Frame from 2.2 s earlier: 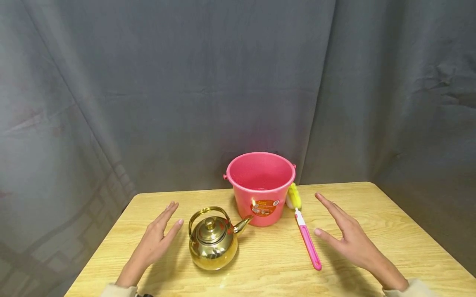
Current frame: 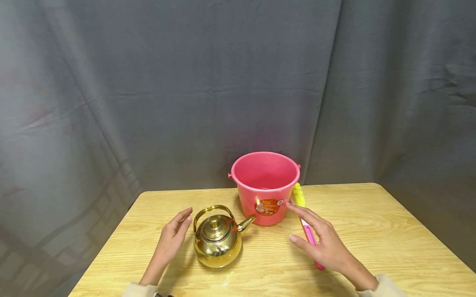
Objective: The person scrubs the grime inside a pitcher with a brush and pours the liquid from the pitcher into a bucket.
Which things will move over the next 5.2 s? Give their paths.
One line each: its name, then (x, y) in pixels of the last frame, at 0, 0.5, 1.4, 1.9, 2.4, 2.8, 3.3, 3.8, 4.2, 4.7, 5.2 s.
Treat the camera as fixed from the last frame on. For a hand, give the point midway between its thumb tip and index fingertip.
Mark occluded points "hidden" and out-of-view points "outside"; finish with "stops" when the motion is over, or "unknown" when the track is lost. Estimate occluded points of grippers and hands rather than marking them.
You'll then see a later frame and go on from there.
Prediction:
left hand: (191, 214) (195, 215) (196, 212) (195, 212) (196, 212) (197, 214) (200, 214) (205, 220) (207, 225) (207, 227) (208, 229)
right hand: (292, 223) (285, 224) (269, 226) (262, 228) (254, 228) (248, 228) (243, 228) (241, 227) (239, 227) (235, 230) (231, 229)

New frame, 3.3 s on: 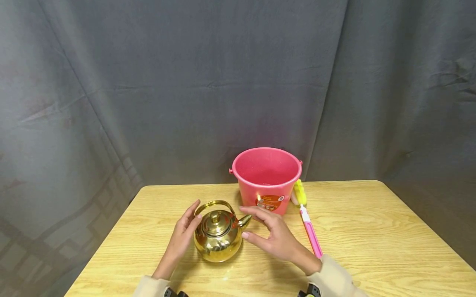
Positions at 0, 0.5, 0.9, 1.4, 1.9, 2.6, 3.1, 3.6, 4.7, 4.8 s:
left hand: (201, 210) (206, 216) (207, 220) (208, 223) (209, 224) unknown
right hand: (243, 224) (242, 224) (240, 223) (235, 226) (231, 225) (228, 222) (225, 221) (220, 222) (213, 220) (213, 221)

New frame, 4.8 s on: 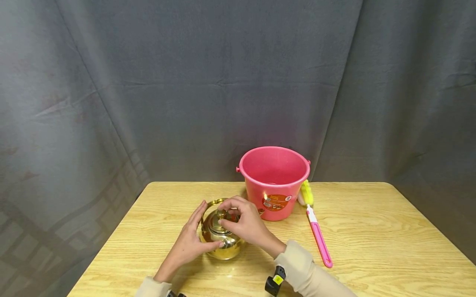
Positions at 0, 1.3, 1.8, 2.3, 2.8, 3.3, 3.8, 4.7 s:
gold teapot lid: (222, 221) (221, 221) (222, 220) (221, 221) (221, 220) (224, 221) (231, 223) (242, 225)
right hand: (220, 219) (220, 218) (220, 218) (221, 217) (221, 217) (225, 218) (232, 220) (245, 223)

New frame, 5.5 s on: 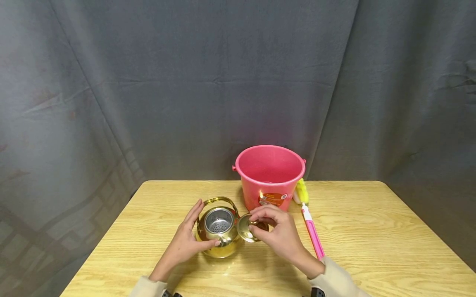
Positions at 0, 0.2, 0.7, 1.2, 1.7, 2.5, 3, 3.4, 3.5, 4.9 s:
gold teapot lid: (251, 228) (254, 231) (258, 240) (259, 246) (260, 249) (261, 250) (261, 252) stops
right hand: (252, 227) (256, 230) (259, 239) (261, 244) (262, 247) (262, 249) (263, 252) stops

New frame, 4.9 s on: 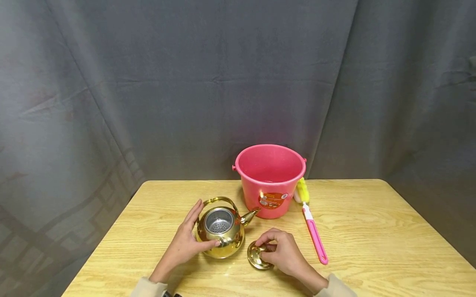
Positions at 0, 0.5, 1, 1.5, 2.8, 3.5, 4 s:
right hand: (263, 255) (262, 256) (262, 257) (261, 252) (261, 240) (258, 235) (257, 231)

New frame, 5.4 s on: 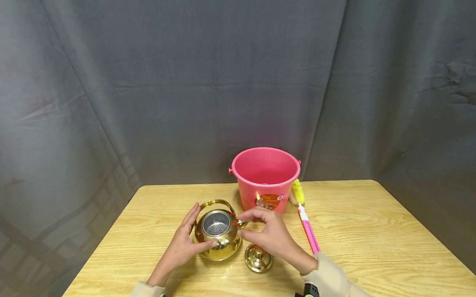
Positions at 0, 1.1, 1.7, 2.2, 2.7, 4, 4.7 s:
right hand: (240, 229) (230, 232) (225, 233) (223, 234) (222, 234) (218, 236) (218, 236)

